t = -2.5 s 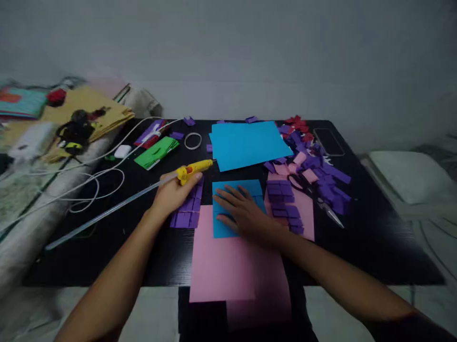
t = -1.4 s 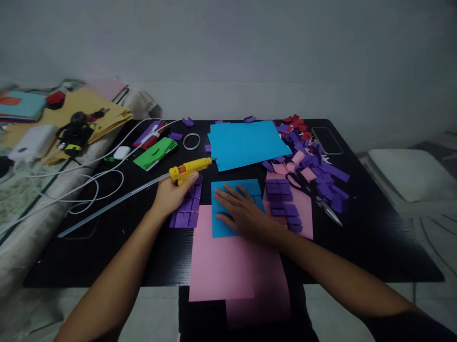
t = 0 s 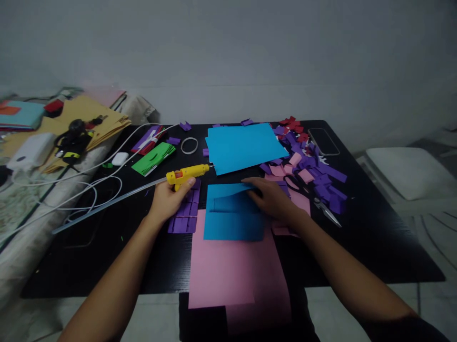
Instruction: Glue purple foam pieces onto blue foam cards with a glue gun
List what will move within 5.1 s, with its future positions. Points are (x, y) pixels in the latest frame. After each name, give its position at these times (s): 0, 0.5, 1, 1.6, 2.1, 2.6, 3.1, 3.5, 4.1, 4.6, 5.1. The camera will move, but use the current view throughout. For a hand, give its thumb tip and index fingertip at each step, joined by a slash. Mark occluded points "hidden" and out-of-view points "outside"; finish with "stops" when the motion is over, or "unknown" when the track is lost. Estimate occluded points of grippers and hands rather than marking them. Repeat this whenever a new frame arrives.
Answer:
yellow hot glue gun: (185, 174) (210, 193) (229, 206) (228, 203) (229, 203) (228, 202) (228, 205) (227, 205) (203, 189) (192, 179) (190, 177)
left hand: (192, 181)/(187, 189) (216, 199)/(206, 204) (234, 210)/(224, 208) (232, 208)/(220, 208) (233, 208)/(220, 209) (233, 208)/(219, 208) (232, 209)/(222, 207) (230, 210)/(219, 208) (213, 193)/(204, 196) (202, 183)/(198, 183) (201, 181)/(199, 184)
right hand: (248, 190)/(238, 181) (256, 194)/(245, 188) (250, 190)/(242, 188) (251, 190)/(243, 188) (250, 190)/(243, 187) (250, 190)/(243, 187) (250, 191)/(243, 188) (252, 191)/(243, 188) (247, 192)/(245, 191) (257, 203)/(241, 201) (259, 197)/(243, 194)

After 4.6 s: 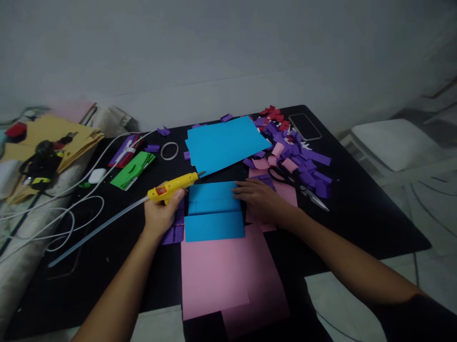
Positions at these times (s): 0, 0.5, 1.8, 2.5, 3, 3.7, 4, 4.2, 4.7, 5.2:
yellow hot glue gun: (171, 187) (169, 186) (185, 184) stops
left hand: (183, 190)/(180, 190) (181, 188)/(181, 191) (193, 186)/(201, 189) stops

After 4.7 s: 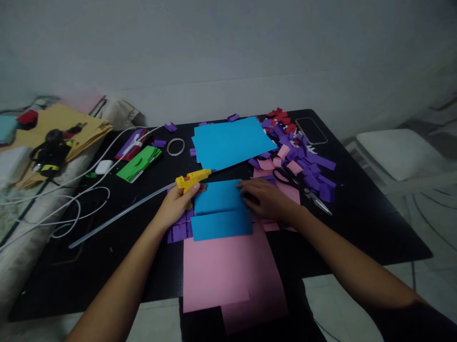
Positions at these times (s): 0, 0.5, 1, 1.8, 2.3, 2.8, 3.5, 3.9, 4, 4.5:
yellow hot glue gun: (192, 179) (192, 178) (194, 182) (183, 183) (174, 192) (175, 193) (176, 194) (181, 192) (182, 190) (195, 192)
folded blue card: (221, 209) (221, 209) (222, 208) (220, 209) (220, 200) (224, 198) (218, 201) stops
left hand: (201, 183)/(205, 186) (202, 182)/(205, 187) (204, 185)/(204, 194) (191, 187)/(190, 197) (179, 195)/(174, 212) (182, 198)/(170, 213) (183, 201)/(173, 212) (188, 199)/(183, 206) (188, 196)/(183, 205) (202, 197)/(202, 197)
right hand: (245, 198)/(239, 199) (245, 198)/(239, 198) (241, 199)/(237, 195) (229, 241)/(215, 212) (239, 216)/(217, 201) (221, 213)/(200, 205) (229, 183)/(224, 184) (253, 161)/(253, 157) (259, 160)/(261, 154) (268, 172)/(270, 166)

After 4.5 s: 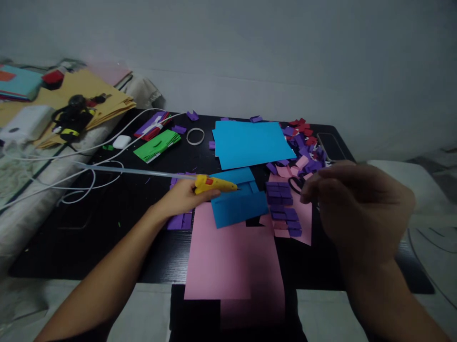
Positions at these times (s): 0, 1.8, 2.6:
yellow hot glue gun: (213, 184) (200, 189) (204, 192)
left hand: (220, 190)/(218, 191) (205, 197)/(191, 200) (211, 200)/(188, 205)
right hand: (312, 178)/(320, 173) (231, 217)/(224, 221) (230, 219)/(222, 216)

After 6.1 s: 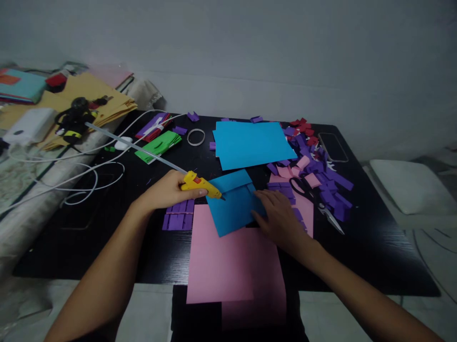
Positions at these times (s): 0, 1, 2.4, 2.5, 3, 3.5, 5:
yellow hot glue gun: (201, 185) (230, 184) (237, 189) (237, 189) (234, 190) (213, 179) hidden
left hand: (206, 193)/(204, 194) (239, 188)/(221, 195) (244, 194)/(226, 202) (244, 195)/(226, 202) (242, 196)/(227, 201) (219, 186)/(211, 188) unknown
right hand: (254, 209)/(251, 192) (260, 205)/(253, 201) (264, 206)/(258, 210) (264, 206)/(258, 210) (261, 206)/(256, 199) (264, 214)/(251, 203) (260, 196)/(247, 185)

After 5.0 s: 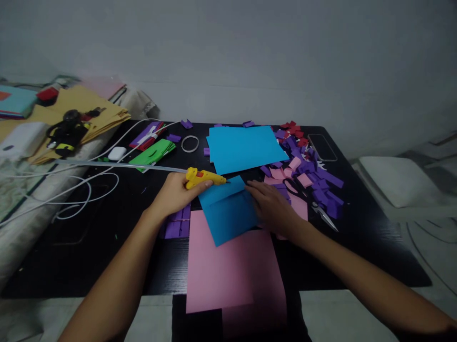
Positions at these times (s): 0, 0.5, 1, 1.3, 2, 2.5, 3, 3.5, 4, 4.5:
yellow hot glue gun: hidden (204, 177) (200, 173) (200, 172) (213, 182) (215, 185) (206, 172) (206, 178) (198, 174) (169, 160)
right hand: (255, 198)/(242, 188) (255, 193)/(241, 188) (254, 191)/(246, 189) (255, 184)/(251, 181) (267, 179)/(268, 176) (273, 176)/(264, 177) (265, 185)/(242, 186) (257, 186)/(230, 184) (260, 189)/(233, 184) (261, 188)/(243, 186)

